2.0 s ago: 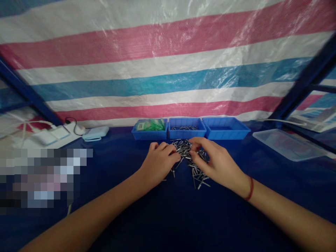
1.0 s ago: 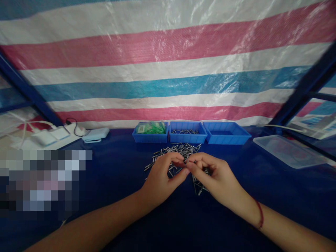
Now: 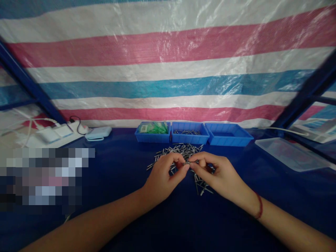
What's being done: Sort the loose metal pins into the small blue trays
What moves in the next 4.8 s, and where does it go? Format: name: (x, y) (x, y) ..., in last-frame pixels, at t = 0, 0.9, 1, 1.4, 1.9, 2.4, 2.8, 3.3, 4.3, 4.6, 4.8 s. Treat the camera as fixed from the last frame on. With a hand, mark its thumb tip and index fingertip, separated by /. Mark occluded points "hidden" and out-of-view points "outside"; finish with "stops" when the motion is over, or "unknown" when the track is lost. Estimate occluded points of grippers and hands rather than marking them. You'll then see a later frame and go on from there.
left hand: (185, 166)/(183, 167) (183, 169)/(188, 170) (185, 168)/(189, 168) (193, 158)/(195, 159) (196, 159)/(198, 158) (198, 160)/(198, 162) (198, 162)/(196, 162) (194, 157)/(192, 159) (194, 160)/(195, 164) (196, 162)/(196, 163) (194, 161)/(195, 161)
right hand: (191, 164)/(188, 165) (204, 143)/(203, 148) (208, 144)/(207, 150) (207, 148)/(205, 153) (205, 151)/(203, 156) (205, 152)/(203, 157) (205, 153)/(202, 158) (204, 152)/(203, 158) (197, 158)/(194, 156) stops

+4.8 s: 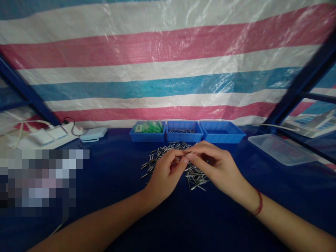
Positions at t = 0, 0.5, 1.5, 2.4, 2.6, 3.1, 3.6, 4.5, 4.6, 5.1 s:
left hand: (186, 158)/(187, 159) (183, 155)/(181, 155) (189, 158)/(191, 158) (184, 161)/(185, 156) (187, 162)/(188, 162) (185, 162)/(188, 160) (183, 160)/(185, 158) (173, 154)/(177, 153) (177, 158)/(181, 157) (184, 165)/(182, 164)
right hand: (189, 156)/(184, 154) (187, 159)/(183, 161) (198, 146)/(197, 152) (188, 166)/(185, 172) (189, 166)/(185, 169) (189, 162)/(189, 170) (190, 162)/(188, 158) (194, 135)/(189, 131) (198, 138)/(194, 135) (201, 145)/(196, 144)

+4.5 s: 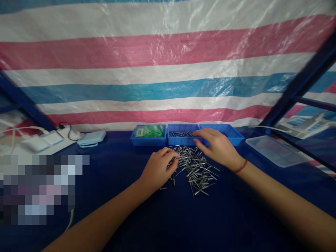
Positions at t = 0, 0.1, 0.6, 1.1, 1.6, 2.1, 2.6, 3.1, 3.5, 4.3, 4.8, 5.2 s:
silver metal pin: hidden hidden hidden hidden (182, 161) (187, 164) (187, 167) (187, 162) (186, 163) hidden hidden hidden
left hand: (177, 159)/(181, 158) (181, 163)/(184, 162) (187, 170)/(185, 169) (184, 168)/(183, 168) (179, 163)/(182, 161) (188, 169)/(186, 166) (190, 172)/(188, 174) (185, 167)/(186, 165) (185, 167)/(185, 161) (187, 168)/(190, 163) (183, 168)/(188, 164) (184, 168)/(184, 168)
right hand: (197, 140)/(191, 136) (201, 143)/(196, 140) (204, 150)/(199, 149) (201, 156)/(195, 155) (191, 167)/(187, 164) (190, 166)/(187, 165) (189, 168)/(188, 167) (192, 164)/(189, 162) (191, 165)/(186, 164) (203, 145)/(200, 141) (200, 152)/(195, 145) (198, 155)/(193, 148)

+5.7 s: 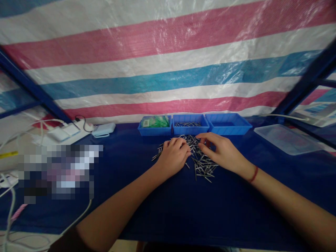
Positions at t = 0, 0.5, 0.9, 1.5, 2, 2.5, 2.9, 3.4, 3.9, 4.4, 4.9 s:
silver metal pin: hidden (192, 145) (193, 145) (193, 146) (192, 148) (195, 121) hidden hidden hidden hidden hidden
left hand: (190, 153)/(188, 152) (190, 146)/(191, 147) (193, 149)/(194, 150) (192, 149)/(192, 149) (192, 150)/(191, 150) (184, 147)/(187, 140) (189, 154)/(193, 153) (189, 146)/(191, 147) (187, 145)/(185, 145) (188, 147)/(190, 148) (189, 148)/(191, 148)
right hand: (200, 144)/(195, 139) (195, 148)/(193, 149) (195, 148)/(194, 146) (197, 148)/(193, 147) (193, 152)/(189, 151) (197, 122)/(196, 123) (201, 137)/(198, 137) (201, 138)/(197, 139) (191, 144)/(188, 145) stops

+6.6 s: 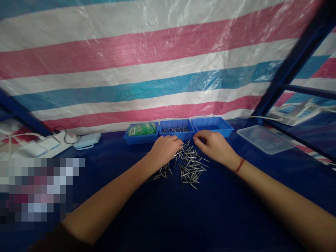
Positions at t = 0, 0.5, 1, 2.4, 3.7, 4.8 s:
left hand: (180, 147)/(182, 147) (182, 146)/(182, 147) (184, 145)/(183, 146) (175, 159)/(175, 156) (176, 143)/(180, 144) (175, 150)/(176, 150)
right hand: (195, 138)/(194, 142) (191, 145)/(190, 148) (188, 148)/(189, 151) (177, 156)/(174, 155) (199, 137)/(196, 139) (195, 142)/(193, 145)

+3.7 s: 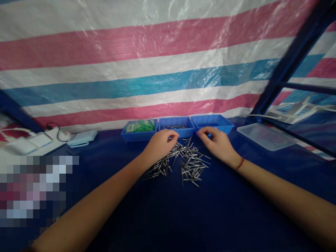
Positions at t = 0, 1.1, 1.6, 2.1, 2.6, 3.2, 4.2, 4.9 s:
silver metal pin: hidden hidden (179, 139) (181, 153) (180, 158) (178, 155) hidden hidden
left hand: (176, 139)/(180, 140) (174, 146)/(176, 147) (175, 138)/(174, 141) (181, 156)/(182, 161) (183, 162)/(183, 163) (177, 158)/(175, 159) (169, 143)/(171, 144) (177, 136)/(177, 136)
right hand: (200, 132)/(197, 136) (195, 137)/(193, 141) (187, 147)/(186, 145) (183, 153)/(182, 153) (183, 157)/(180, 157) (183, 158)/(179, 156) (188, 142)/(185, 139) (183, 147)/(181, 140)

